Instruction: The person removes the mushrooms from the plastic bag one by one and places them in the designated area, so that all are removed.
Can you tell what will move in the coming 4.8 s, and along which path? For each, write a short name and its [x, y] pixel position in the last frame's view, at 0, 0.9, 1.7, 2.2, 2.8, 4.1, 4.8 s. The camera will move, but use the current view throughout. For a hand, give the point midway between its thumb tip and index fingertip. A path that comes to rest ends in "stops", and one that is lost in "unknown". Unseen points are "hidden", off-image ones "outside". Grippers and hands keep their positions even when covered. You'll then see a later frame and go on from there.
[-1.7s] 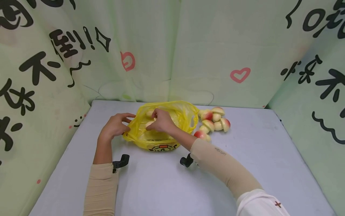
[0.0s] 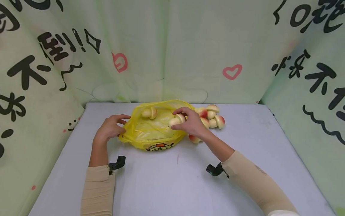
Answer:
cream toy mushroom with red-tipped cap: [177, 121] [196, 122] [213, 127] [218, 132] [216, 134] stops
right hand: [177, 121] [195, 121] [212, 126] [218, 129] [217, 131] [218, 128] [216, 122]

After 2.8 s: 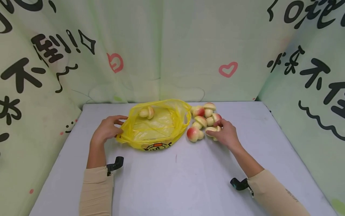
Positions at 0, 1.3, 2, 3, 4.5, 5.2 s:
right hand: [215, 129] [216, 126] [213, 121] [199, 115] [174, 107] [162, 107]

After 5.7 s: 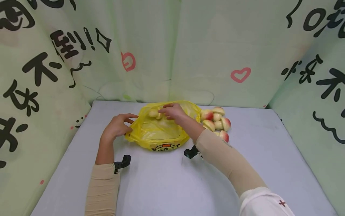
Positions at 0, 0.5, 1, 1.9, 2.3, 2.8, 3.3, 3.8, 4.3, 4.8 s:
cream toy mushroom with red-tipped cap: [156, 113] [156, 113] [155, 113] [153, 115] [155, 116] [156, 116] [158, 118] [161, 120] [169, 119] [179, 118]
right hand: [166, 109] [163, 109] [160, 111] [158, 114] [159, 114] [160, 115] [161, 118] [164, 121] [171, 119] [181, 117]

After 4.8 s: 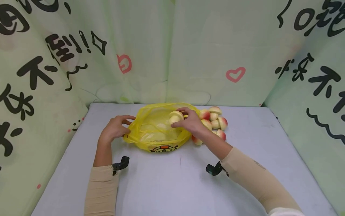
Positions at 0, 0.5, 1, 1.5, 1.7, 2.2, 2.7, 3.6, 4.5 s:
cream toy mushroom with red-tipped cap: [176, 118] [189, 117] [201, 117] [214, 117] [218, 118] [230, 123] [235, 127] [235, 130] [232, 130]
right hand: [178, 118] [191, 116] [204, 115] [215, 115] [220, 116] [232, 122] [237, 125] stops

